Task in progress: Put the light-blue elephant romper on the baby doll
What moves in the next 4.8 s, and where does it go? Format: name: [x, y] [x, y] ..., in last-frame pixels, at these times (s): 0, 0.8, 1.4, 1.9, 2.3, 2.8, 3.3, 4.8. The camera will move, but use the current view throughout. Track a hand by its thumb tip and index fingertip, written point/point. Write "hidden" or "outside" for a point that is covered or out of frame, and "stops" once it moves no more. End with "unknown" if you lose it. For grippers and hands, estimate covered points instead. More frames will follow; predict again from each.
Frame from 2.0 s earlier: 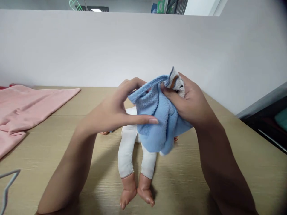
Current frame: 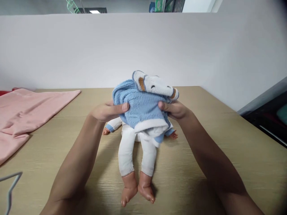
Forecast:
light-blue elephant romper: [144, 107] [142, 114] [137, 183] [140, 204] [143, 202] [142, 195] [144, 183] [159, 179]
left hand: [131, 106]/[123, 117] [141, 124]/[133, 126] [123, 169]/[124, 167] [121, 195]/[122, 178] [122, 189]/[123, 192] [118, 184]/[122, 173] [121, 175]/[124, 168] [156, 160]/[158, 157]
right hand: [156, 103]/[143, 94] [142, 112]/[138, 101] [134, 191]/[124, 172] [129, 200]/[123, 182] [133, 191]/[122, 168] [134, 183]/[125, 163] [136, 174]/[129, 162] [172, 172]/[164, 167]

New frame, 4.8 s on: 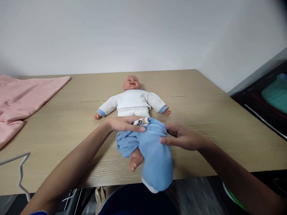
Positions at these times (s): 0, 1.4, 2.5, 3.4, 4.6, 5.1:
light-blue elephant romper: [149, 146] [140, 134] [148, 149] [146, 150] [138, 140] [137, 137]
left hand: [147, 132]/[149, 131] [139, 130]/[142, 131] [145, 141]/[147, 132] [148, 145]/[156, 126] [134, 137]/[134, 129] [123, 135]/[122, 136]
right hand: [159, 139]/[154, 138] [154, 126]/[147, 132] [155, 143]/[149, 137] [157, 151]/[158, 139] [152, 135]/[150, 132] [146, 118]/[146, 119]

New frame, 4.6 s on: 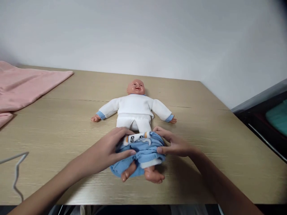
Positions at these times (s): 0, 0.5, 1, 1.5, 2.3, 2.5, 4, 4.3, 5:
light-blue elephant romper: [139, 153] [138, 148] [139, 143] [135, 130] [135, 126] [135, 124] [140, 121] stops
baby doll in white clothes: [135, 116] [135, 116] [135, 116] [135, 116] [135, 116] [135, 116] [140, 111] stops
left hand: [136, 150]/[136, 139] [124, 146]/[122, 146] [125, 137]/[121, 132] [121, 114]/[118, 114] [125, 107]/[123, 109] [125, 105]/[122, 108] [124, 113]/[123, 117] [120, 114]/[120, 114] [121, 109]/[123, 108]
right hand: [156, 150]/[153, 145] [150, 128]/[149, 128] [146, 126]/[148, 124] [146, 113]/[148, 113] [151, 110]/[153, 111] [150, 108]/[153, 109] [153, 111]/[149, 114] [156, 110]/[152, 116] [157, 109]/[159, 115]

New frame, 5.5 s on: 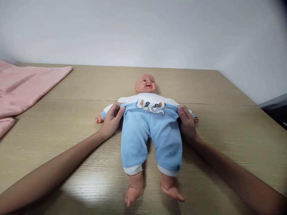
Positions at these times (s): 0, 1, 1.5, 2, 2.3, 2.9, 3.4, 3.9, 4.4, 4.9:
light-blue elephant romper: [151, 128] [149, 129] [151, 131] [153, 135] [154, 137] [155, 137] [155, 134] [157, 136] stops
baby doll in white clothes: [150, 117] [151, 119] [150, 118] [152, 121] [152, 122] [153, 123] [154, 121] stops
left hand: [127, 106]/[125, 110] [124, 109]/[124, 108] [128, 122]/[130, 121] unknown
right hand: [177, 107]/[176, 114] [124, 106]/[115, 106] [133, 97]/[123, 95] [136, 102]/[127, 104] [133, 110]/[126, 110] [135, 96]/[137, 100] [139, 95]/[140, 97] [139, 95]/[142, 100] [139, 96]/[143, 99] [144, 98]/[147, 100]

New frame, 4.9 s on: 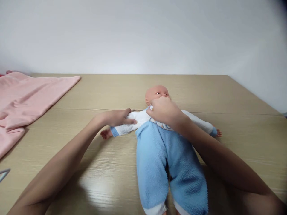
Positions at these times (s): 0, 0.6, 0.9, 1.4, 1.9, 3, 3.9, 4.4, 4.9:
light-blue elephant romper: [168, 150] [166, 153] [165, 153] [167, 154] [167, 155] [173, 157] [170, 156] [169, 156] [168, 155]
baby doll in white clothes: [164, 134] [163, 137] [161, 136] [163, 136] [164, 138] [167, 139] [166, 138] [164, 137] [164, 137]
left hand: [138, 123]/[131, 117] [166, 114]/[164, 99] [185, 125]/[181, 120] [195, 127]/[195, 125] [198, 131]/[195, 130] [187, 115]/[189, 115] [175, 112]/[183, 109] [169, 113]/[174, 113] [168, 112]/[170, 111]
right hand: [150, 109]/[154, 110] [180, 125]/[181, 125] [199, 132]/[199, 119] [209, 124]/[216, 113] [192, 133]/[187, 128] unknown

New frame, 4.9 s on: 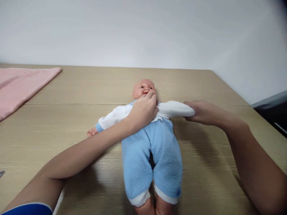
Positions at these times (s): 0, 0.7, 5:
light-blue elephant romper: [151, 146] [150, 145] [109, 145]
baby doll in white clothes: [148, 129] [146, 129] [118, 121]
left hand: [152, 105]/[154, 104] [134, 104]/[132, 105] [87, 77]/[95, 90]

